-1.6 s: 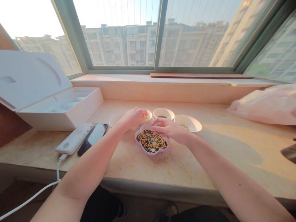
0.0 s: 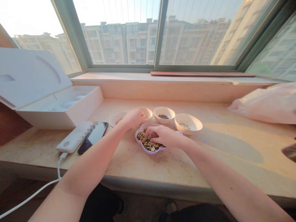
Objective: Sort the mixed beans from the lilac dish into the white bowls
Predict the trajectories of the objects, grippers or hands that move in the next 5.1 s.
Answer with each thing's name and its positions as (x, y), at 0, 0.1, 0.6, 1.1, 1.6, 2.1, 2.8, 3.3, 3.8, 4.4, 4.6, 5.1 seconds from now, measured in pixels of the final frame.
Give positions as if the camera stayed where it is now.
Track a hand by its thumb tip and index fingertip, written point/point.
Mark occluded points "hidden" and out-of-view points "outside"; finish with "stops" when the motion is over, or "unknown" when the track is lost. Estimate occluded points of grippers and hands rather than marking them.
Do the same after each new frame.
small yellow bean: hidden hidden hidden (150, 127) (159, 114) (153, 113) hidden hidden hidden hidden hidden hidden
small green bean: hidden hidden hidden hidden hidden hidden hidden hidden (153, 122) (177, 115) (180, 118) hidden
left hand: (142, 118)/(141, 123) (142, 119)/(141, 123) (142, 118)/(140, 123) (143, 115)/(145, 115) (157, 117)/(161, 115) (152, 114)/(152, 117) (143, 117)/(142, 121) (144, 117)/(144, 119) (144, 114)/(145, 119) (146, 131)/(151, 136) (146, 131)/(151, 137) (148, 133)/(148, 138)
right hand: (153, 141)/(148, 140) (153, 141)/(148, 140) (156, 138)/(147, 137) (155, 133)/(151, 132) (159, 116)/(160, 111) (155, 126)/(156, 123) (153, 140)/(148, 136) (153, 137)/(147, 136) (151, 122)/(152, 121) (177, 114)/(177, 114) (182, 118)/(180, 118) (185, 121)/(180, 120)

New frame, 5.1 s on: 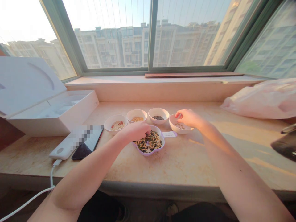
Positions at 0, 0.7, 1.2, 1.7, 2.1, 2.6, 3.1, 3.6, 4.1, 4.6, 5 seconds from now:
small yellow bean: hidden (150, 128) (138, 116) hidden hidden hidden hidden hidden hidden hidden hidden
small black bean: hidden hidden hidden hidden hidden (145, 127) (160, 116) hidden hidden hidden hidden
small yellow bean: hidden hidden hidden hidden hidden hidden hidden hidden hidden (145, 118) (138, 116)
left hand: (143, 134)/(144, 140) (144, 128)/(147, 132) (135, 118)/(136, 120) (139, 119)/(139, 120) (139, 120)/(141, 122) (141, 118)/(144, 120) (146, 131)/(146, 135) (147, 133)/(149, 138) (146, 134)/(149, 138) (142, 121)/(145, 123) (136, 117)/(138, 120)
right hand: (180, 121)/(175, 120) (176, 120)/(176, 121) (152, 129)/(149, 131) (151, 133)/(146, 137) (150, 134)/(143, 136) (150, 130)/(148, 131) (161, 116)/(162, 114) (160, 117)/(157, 115) (159, 118)/(157, 116) (157, 118)/(155, 117) (149, 132)/(145, 134)

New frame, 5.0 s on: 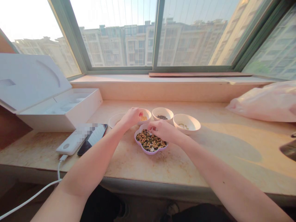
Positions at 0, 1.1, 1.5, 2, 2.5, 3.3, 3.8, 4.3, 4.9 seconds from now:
small yellow bean: hidden (152, 121) (153, 117) (143, 114) hidden hidden hidden hidden hidden
small green bean: hidden hidden hidden hidden hidden (145, 128) (175, 115) hidden hidden
left hand: (140, 116)/(141, 119) (146, 116)/(151, 116) (154, 118)/(156, 119) (142, 114)/(142, 118) (139, 118)/(139, 122) (141, 116)/(142, 119) unknown
right hand: (153, 131)/(148, 133) (151, 123)/(153, 120) (154, 116)/(156, 113) (149, 132)/(148, 130) (149, 139)/(143, 135) (151, 134)/(146, 133) (177, 118)/(174, 117) (185, 122)/(180, 121) (184, 123)/(178, 122)

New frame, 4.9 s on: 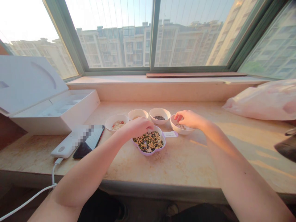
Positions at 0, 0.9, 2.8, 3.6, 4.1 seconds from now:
left hand: (146, 128)/(149, 133) (140, 119)/(139, 122) (145, 134)/(147, 139) (146, 135)/(147, 140) (147, 133)/(155, 132)
right hand: (181, 123)/(175, 122) (151, 145)/(148, 144) (164, 115)/(158, 113) (159, 119)/(155, 116) (159, 117)/(155, 115)

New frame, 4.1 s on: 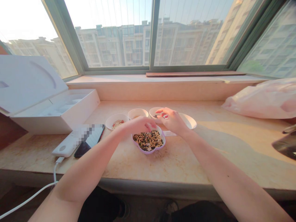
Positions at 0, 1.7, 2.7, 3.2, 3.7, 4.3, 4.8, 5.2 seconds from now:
left hand: (147, 132)/(155, 131) (146, 133)/(148, 138) (147, 131)/(155, 137) (143, 116)/(150, 116) (137, 116)/(144, 115) (138, 115)/(142, 115) (139, 116)/(143, 115) (141, 118)/(144, 116)
right hand: (159, 117)/(155, 114) (175, 114)/(174, 117) (181, 124)/(176, 122) (164, 121)/(163, 120) (153, 144)/(150, 143) (151, 140)/(147, 142) (152, 145)/(148, 143) (150, 142)/(145, 143)

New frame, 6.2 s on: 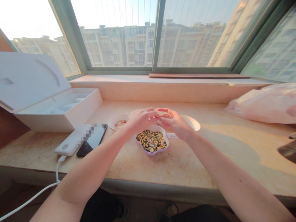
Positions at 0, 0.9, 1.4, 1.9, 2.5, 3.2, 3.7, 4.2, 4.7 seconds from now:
small yellow bean: (157, 117) (142, 116) hidden hidden hidden hidden hidden hidden hidden
left hand: (157, 119)/(159, 120) (140, 118)/(140, 123) (141, 119)/(140, 123) (148, 114)/(151, 116) (156, 116)/(157, 119) (149, 122)/(152, 125) (144, 136)/(146, 141) (144, 136)/(144, 142) (141, 131)/(140, 136)
right hand: (156, 117)/(157, 111) (149, 143)/(144, 135) (152, 137)/(144, 135) (153, 126)/(152, 120) (156, 116)/(156, 112) (158, 123)/(155, 122) (159, 130)/(154, 130) (158, 140)/(154, 142) (155, 128)/(155, 130)

